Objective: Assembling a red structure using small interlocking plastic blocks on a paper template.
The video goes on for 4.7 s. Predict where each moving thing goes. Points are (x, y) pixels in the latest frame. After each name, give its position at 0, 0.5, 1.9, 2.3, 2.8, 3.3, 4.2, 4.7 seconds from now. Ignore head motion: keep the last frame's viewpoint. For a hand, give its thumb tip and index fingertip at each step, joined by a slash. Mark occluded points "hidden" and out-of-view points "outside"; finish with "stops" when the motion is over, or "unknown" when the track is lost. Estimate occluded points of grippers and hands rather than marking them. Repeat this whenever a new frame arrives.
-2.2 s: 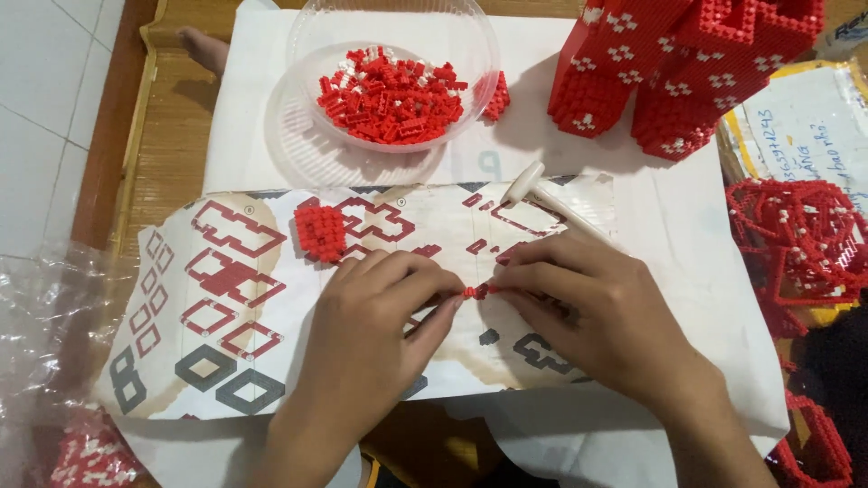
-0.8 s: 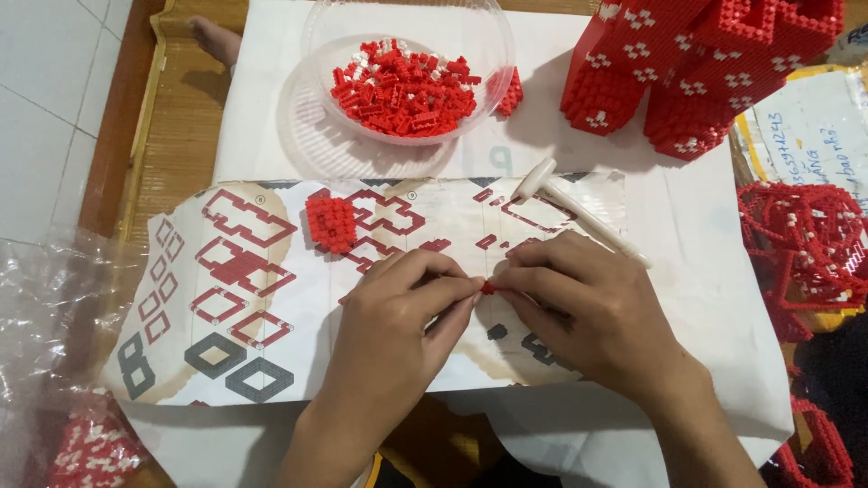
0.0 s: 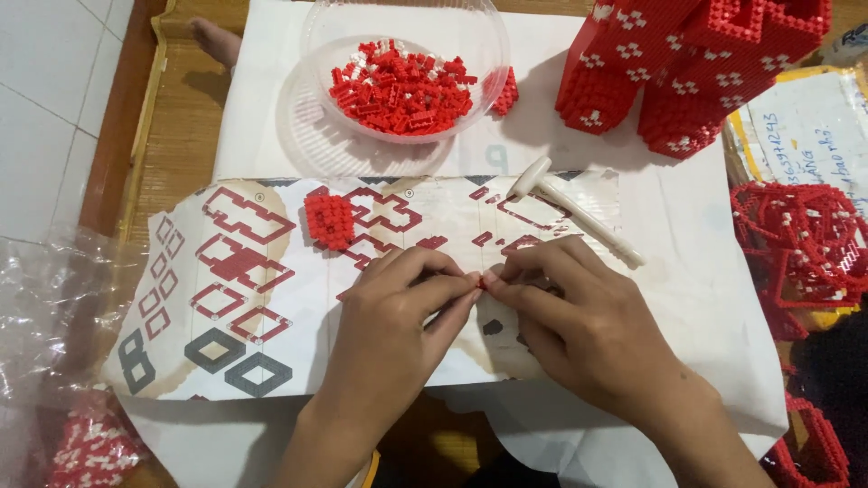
small red block frame assembly: (480, 282) (457, 267) (444, 253) (443, 253) (448, 255) (453, 255) (466, 276) (480, 284)
tiny red brick: hidden hidden hidden hidden (506, 270) (500, 270) (487, 271) (487, 274)
left hand: (474, 290)/(477, 282) (442, 277)/(442, 274) (430, 261)/(435, 253) (431, 262)/(433, 253) (435, 260)/(438, 256) (440, 266)/(440, 262) (462, 295)/(470, 264) (478, 301)/(478, 282)
right hand: (522, 290)/(487, 280) (538, 288)/(519, 270) (466, 40)/(430, 52) (451, 68)/(444, 64) (517, 253)/(513, 242) (519, 272)/(510, 264) (497, 284)/(495, 276) (494, 280)/(490, 272)

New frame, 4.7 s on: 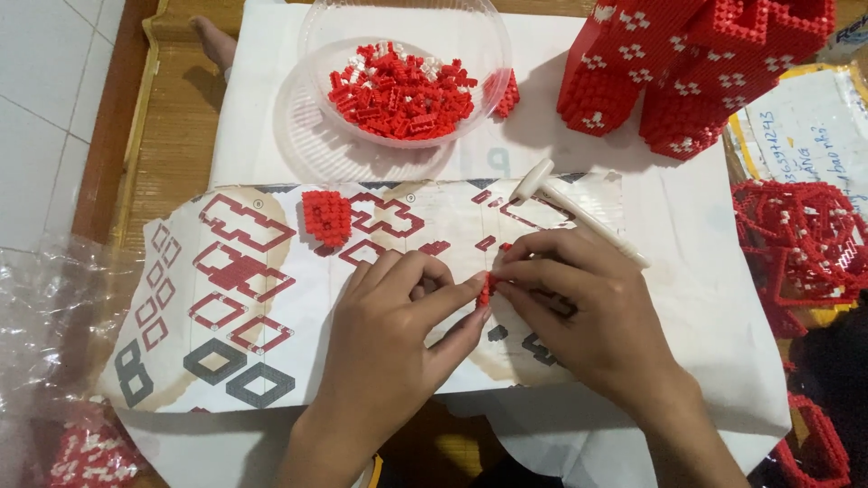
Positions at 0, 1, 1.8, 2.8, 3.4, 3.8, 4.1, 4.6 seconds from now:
tiny red brick: (506, 248) hidden hidden (502, 249) (496, 288) (485, 291) (486, 293) hidden
left hand: (484, 306)/(484, 287) (483, 305)/(483, 285) (482, 305)/(481, 288) (477, 297)/(468, 268) (470, 300)/(469, 272) (475, 299)/(471, 274) (469, 295)/(471, 278) (470, 291)/(472, 277)
right hand: (499, 285)/(495, 276) (505, 276)/(498, 270) (507, 277)/(496, 266) (519, 257)/(508, 245) (506, 301)/(497, 286) (501, 290)/(495, 282) (502, 293)/(495, 282) (512, 279)/(497, 290)

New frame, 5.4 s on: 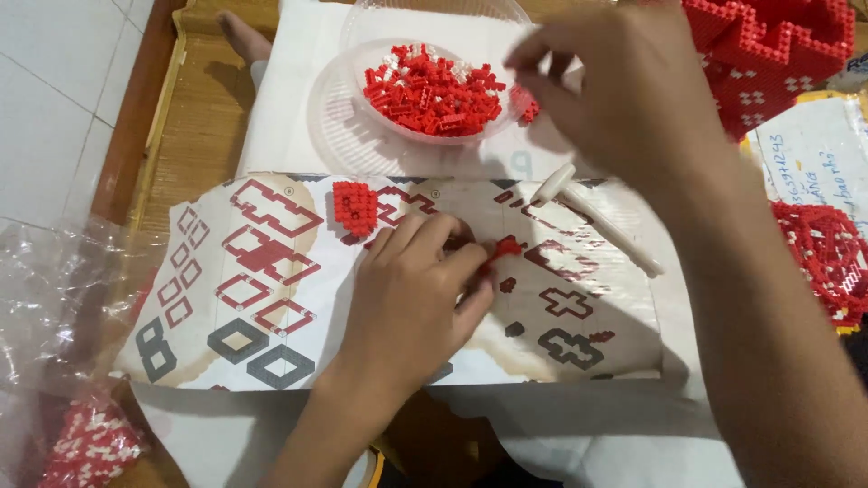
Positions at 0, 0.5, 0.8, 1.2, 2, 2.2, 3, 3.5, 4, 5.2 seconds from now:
small red block frame assembly: (502, 249) (500, 247) (500, 245) (499, 245) (510, 252) (512, 251) (514, 253) (512, 255) (503, 255) (482, 262)
left hand: (486, 271)/(478, 264) (477, 260)/(479, 248) (474, 261)/(474, 254) (472, 262)/(474, 253) (488, 262)/(497, 250) (489, 259)/(500, 247) (475, 259)/(503, 251) (473, 258)/(502, 252) (487, 261)/(491, 264) (435, 284)/(478, 256)
right hand: (529, 65)/(509, 62) (467, 44)/(456, 45) (515, 68)/(501, 67) (437, 37)/(418, 36) (536, 262)/(529, 243) (547, 279)/(524, 258) (532, 264)/(523, 243) (524, 265)/(524, 244) (544, 260)/(520, 262) (592, 261)/(570, 244)

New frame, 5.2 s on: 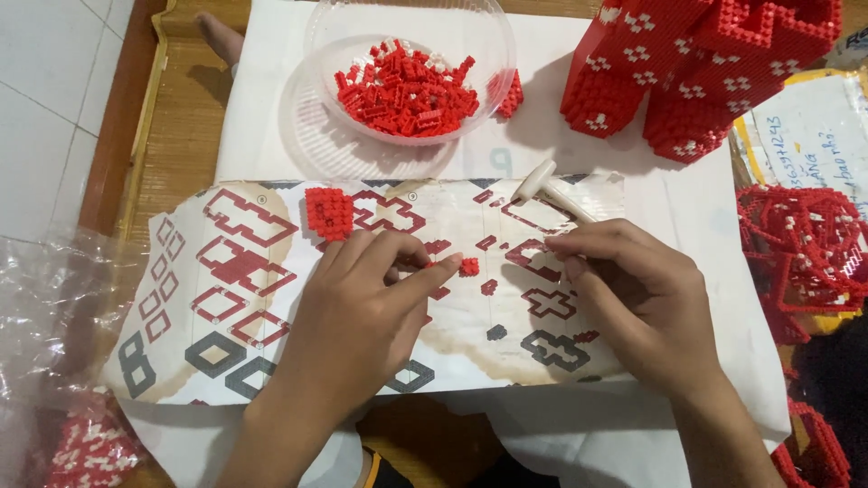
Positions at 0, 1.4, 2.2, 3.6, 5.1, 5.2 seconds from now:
small red block frame assembly: (461, 267) (458, 255) (447, 255) (459, 257) (454, 260) (460, 252)
short red brick: hidden (432, 83) (480, 246) (467, 247) hidden hidden
left hand: (414, 291)/(455, 261) (413, 285)/(445, 254) (460, 281)/(443, 228) (455, 280)/(450, 229) (448, 285)/(459, 233) (436, 282)/(463, 229)
right hand: (574, 262)/(550, 245) (450, 82)/(435, 71) (486, 256)/(476, 235) (470, 249)/(467, 234) (547, 233)/(512, 215) (599, 214)/(574, 187)

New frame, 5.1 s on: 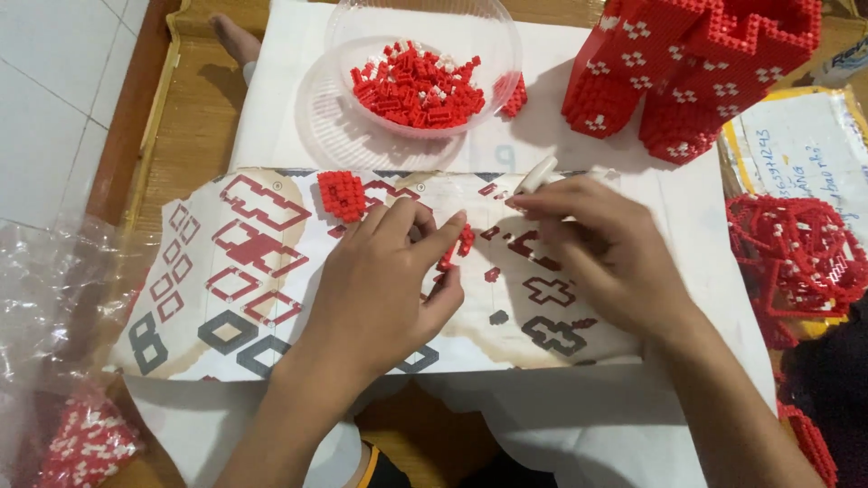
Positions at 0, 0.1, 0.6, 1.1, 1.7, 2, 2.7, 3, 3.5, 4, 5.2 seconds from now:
small red block frame assembly: (457, 247) (463, 239) (452, 235) (465, 243) (498, 238) (498, 238) (499, 239) (491, 242) (485, 245) stops
long red brick: hidden hidden hidden hidden hidden hidden (480, 248) (467, 265) hidden hidden hidden
left hand: (451, 268)/(463, 219) (440, 266)/(467, 216) (430, 256)/(469, 231) (430, 252)/(472, 249) (425, 97)/(433, 81) (392, 87)/(439, 93) (474, 261)/(475, 248) (462, 271)/(468, 249) (457, 249)/(476, 242) stops
right hand: (546, 221)/(513, 203) (594, 203)/(571, 177) (630, 197)/(610, 190) (625, 202)/(605, 194) (625, 199)/(605, 190) (625, 197)/(604, 190) (532, 257)/(528, 219) (506, 254)/(497, 229) (501, 259)/(500, 248) (502, 258)/(504, 245) (503, 257)/(494, 256)

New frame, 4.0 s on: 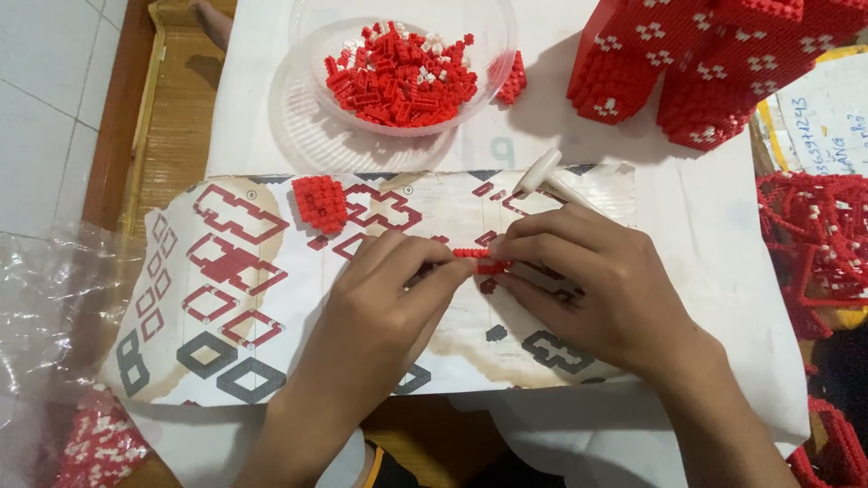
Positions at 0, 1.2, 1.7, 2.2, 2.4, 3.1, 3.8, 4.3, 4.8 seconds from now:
left hand: (448, 269)/(470, 261) (447, 266)/(465, 258) (454, 267)/(462, 267) (468, 266)/(463, 271) (472, 272)/(451, 302) (462, 286)/(458, 292) (440, 266)/(460, 244) (459, 285)/(458, 277) (461, 283)/(457, 283)
right hand: (497, 273)/(498, 258) (497, 272)/(487, 272) (495, 273)/(488, 270) (496, 273)/(488, 267) (495, 271)/(487, 265) (497, 272)/(491, 267) (508, 270)/(505, 253) (507, 261)/(503, 243) (486, 283)/(506, 294)

